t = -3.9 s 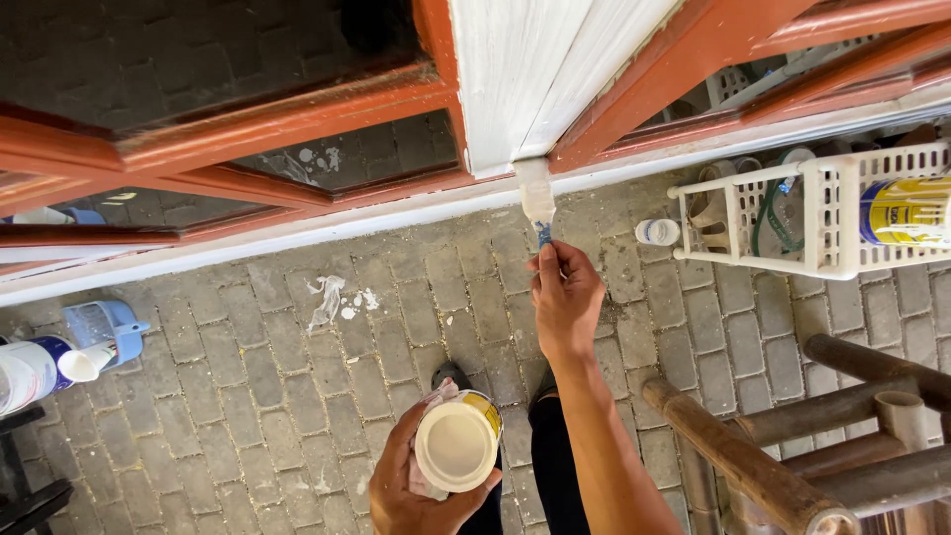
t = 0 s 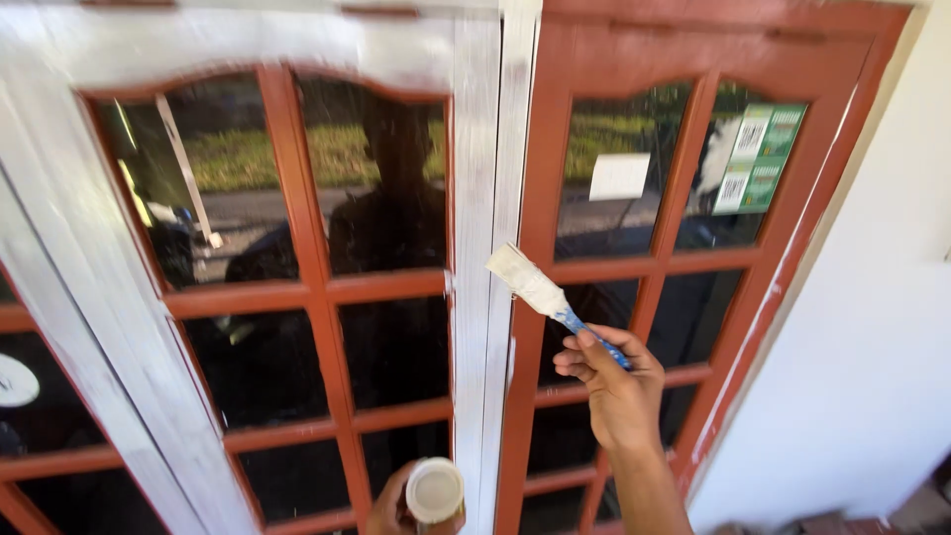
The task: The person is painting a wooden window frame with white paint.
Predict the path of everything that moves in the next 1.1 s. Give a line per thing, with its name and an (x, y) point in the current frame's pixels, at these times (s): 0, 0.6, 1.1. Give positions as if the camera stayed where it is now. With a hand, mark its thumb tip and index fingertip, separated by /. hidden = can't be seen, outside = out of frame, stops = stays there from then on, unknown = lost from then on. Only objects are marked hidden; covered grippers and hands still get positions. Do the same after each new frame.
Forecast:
paintbrush with blue handle: (553, 305) outside outside
small cup of white paint: hidden (476, 530) outside
right hand: (590, 338)/(587, 328) outside outside

